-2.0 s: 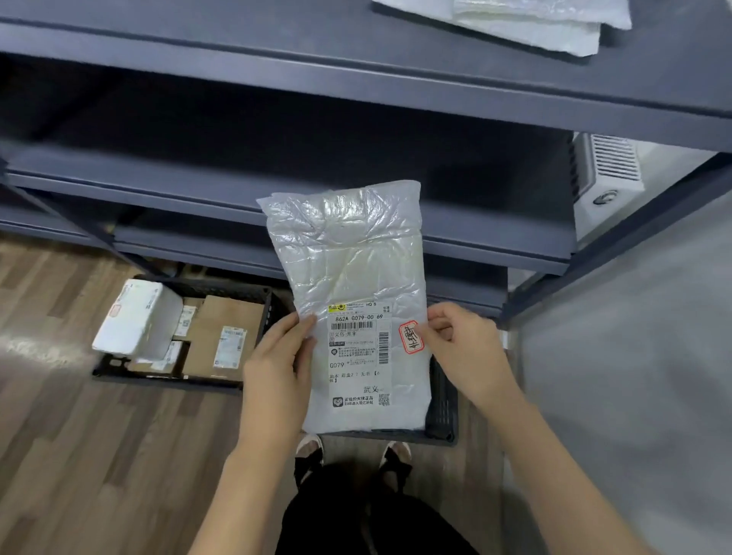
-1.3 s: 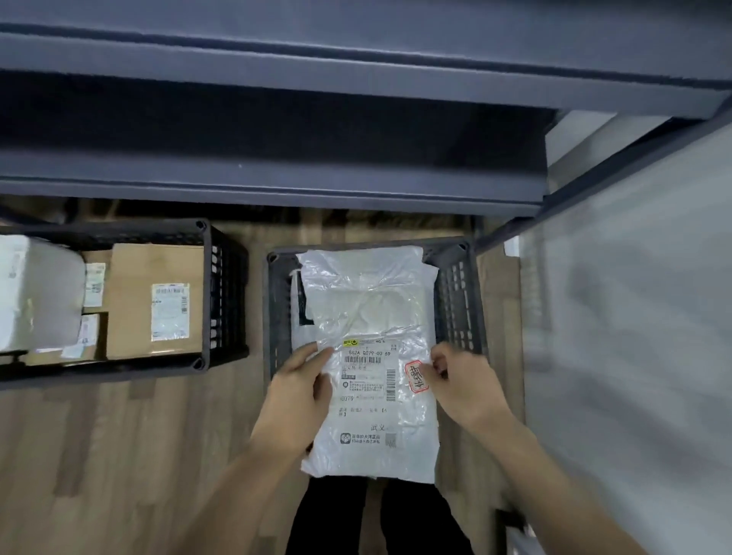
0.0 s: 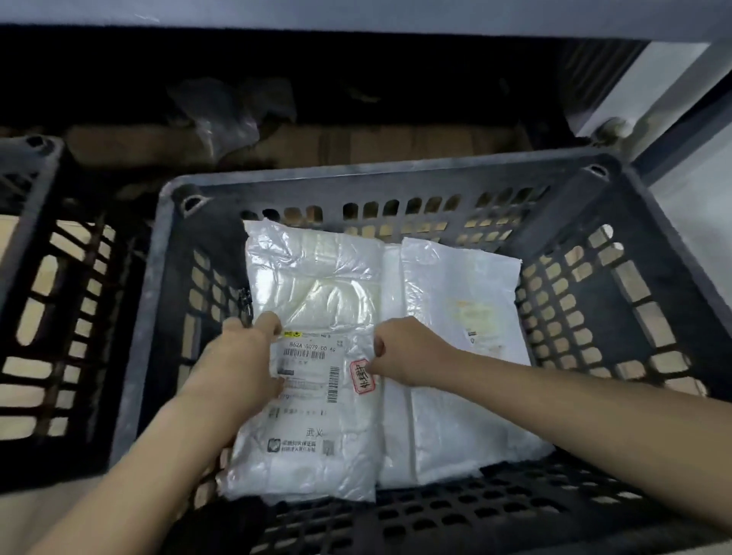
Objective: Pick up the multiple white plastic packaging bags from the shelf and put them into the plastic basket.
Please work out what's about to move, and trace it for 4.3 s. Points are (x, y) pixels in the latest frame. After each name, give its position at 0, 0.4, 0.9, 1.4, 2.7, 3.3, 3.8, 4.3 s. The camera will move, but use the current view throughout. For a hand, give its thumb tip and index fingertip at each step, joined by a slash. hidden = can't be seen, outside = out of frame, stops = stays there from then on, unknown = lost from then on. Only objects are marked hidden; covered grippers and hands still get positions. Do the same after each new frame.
white plastic mailer with red sticker: (311, 360) (310, 368) (313, 365) (317, 367) (319, 364) (299, 370) stops
left hand: (281, 385)/(278, 331) (272, 408)/(265, 353) (292, 408)/(286, 315) (306, 407)/(314, 305) (296, 381)/(306, 310) unknown
right hand: (367, 365)/(386, 363) (341, 401)/(311, 310) (339, 401)/(320, 318) (349, 431)/(330, 334) (349, 410)/(342, 316) outside/(615, 108) unknown

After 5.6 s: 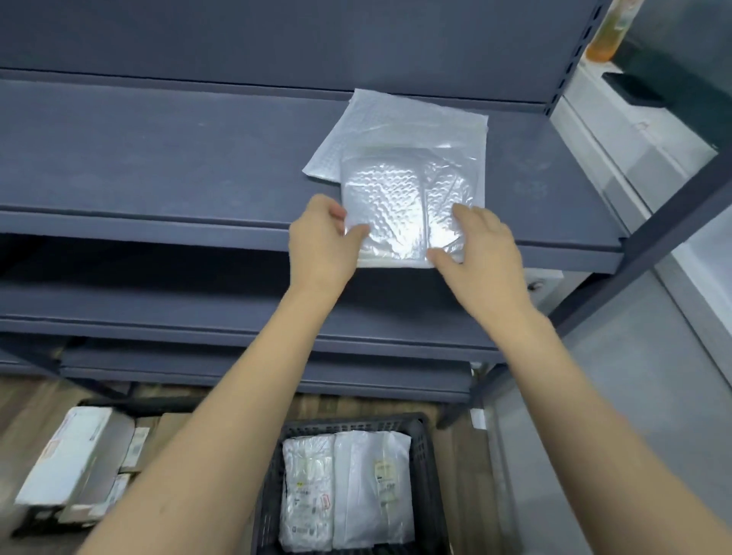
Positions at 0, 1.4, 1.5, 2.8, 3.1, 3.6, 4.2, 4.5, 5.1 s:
small white EMS mailer: (409, 208) (92, 515) (100, 522) outside outside outside outside hidden hidden
left hand: (366, 220)/(345, 212) (64, 486)/(117, 451) (68, 493)/(115, 460) outside outside outside outside outside outside
right hand: (432, 247)/(454, 203) (216, 449)/(202, 392) (219, 454)/(209, 427) (210, 507)/(204, 453) (172, 481)/(158, 389) (123, 497)/(119, 506) (16, 452)/outside outside outside

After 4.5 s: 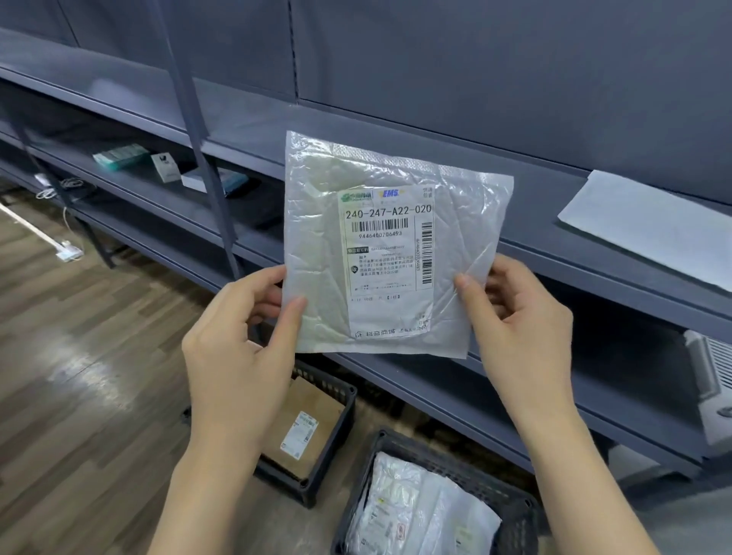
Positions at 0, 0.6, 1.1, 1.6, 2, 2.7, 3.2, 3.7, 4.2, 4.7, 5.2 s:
small white EMS mailer: (389, 247) (405, 227) (469, 434) (440, 550) (450, 531) (431, 501) (428, 498) (429, 498) (429, 499) (430, 501) (436, 502)
left hand: (298, 297)/(292, 267) (314, 272)/(305, 240) (423, 439)/(422, 413) (408, 541)/(414, 517) (424, 536)/(436, 511) (417, 517)/(419, 481) (416, 515)/(428, 474) (415, 518)/(426, 486) (394, 520)/(403, 497) (417, 514)/(420, 494) (413, 500)/(430, 484)
right hand: (460, 276)/(460, 257) (479, 258)/(487, 236) (512, 447)/(515, 452) outside/(481, 546) outside/(481, 527) (431, 515)/(450, 491) (427, 513)/(442, 483) (429, 524)/(436, 496) (443, 540)/(438, 505) (438, 527)/(438, 508) (490, 543)/(493, 521)

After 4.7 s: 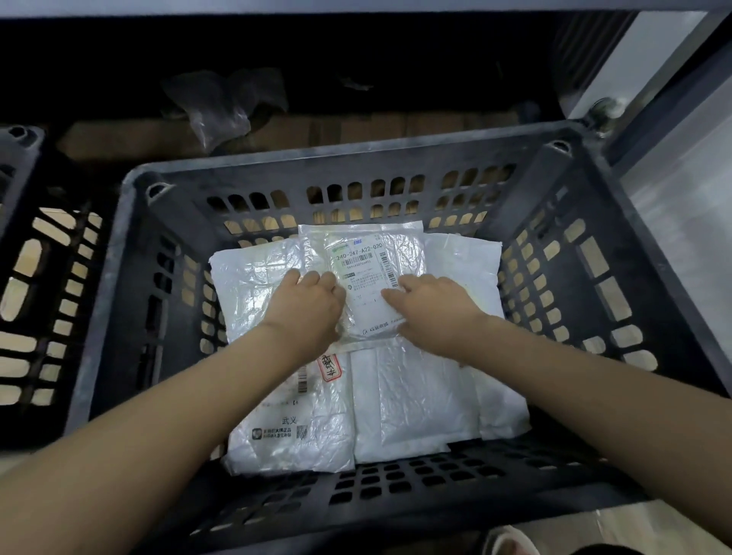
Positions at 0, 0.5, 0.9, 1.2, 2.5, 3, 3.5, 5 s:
small white EMS mailer: (365, 284) (369, 258) stops
left hand: (346, 322)/(339, 283) (234, 250)/(289, 172) unknown
right hand: (398, 317)/(386, 287) (600, 206)/(559, 152) unknown

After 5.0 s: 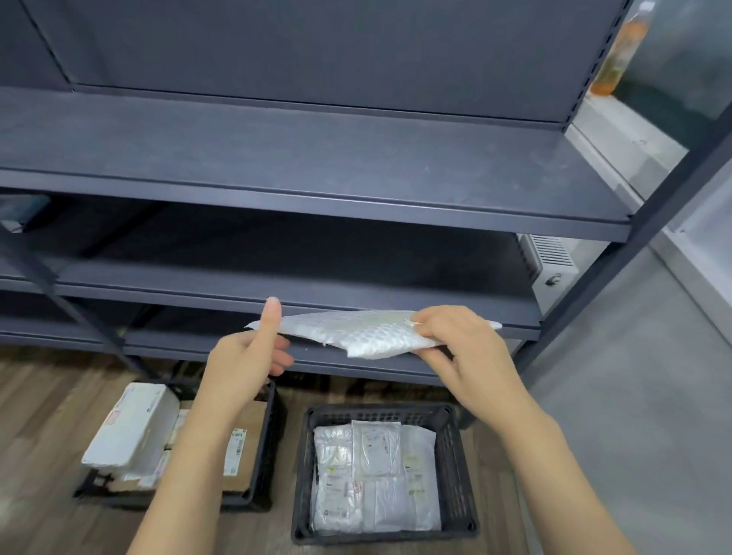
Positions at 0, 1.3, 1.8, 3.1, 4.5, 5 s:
large white bubble mailer: (372, 332) (424, 243) (425, 207) (373, 493) (353, 467) (353, 465)
left hand: (276, 298)/(298, 351) (323, 275)/(338, 255) (315, 249)/(279, 191) (334, 508)/(321, 492) (339, 466)/(340, 437) (338, 489)/(341, 438)
right hand: (417, 344)/(416, 337) (470, 308)/(519, 243) (496, 244)/(542, 187) (408, 490)/(419, 468) (365, 489)/(357, 452) (362, 488)/(354, 448)

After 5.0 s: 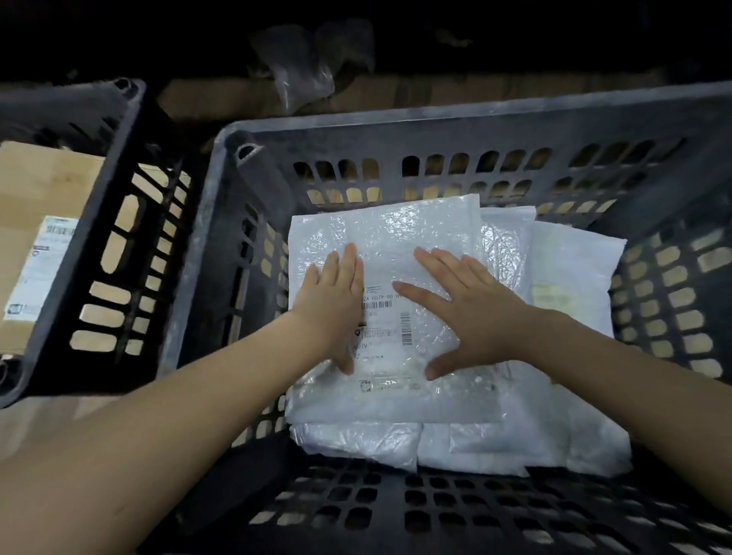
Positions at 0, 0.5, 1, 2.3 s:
left hand: (352, 366)/(357, 250) (352, 367)/(341, 248) (352, 368)/(344, 254) (368, 396)/(346, 300)
right hand: (417, 371)/(393, 271) (426, 344)/(410, 228) (421, 343)/(408, 230) (425, 405)/(416, 299)

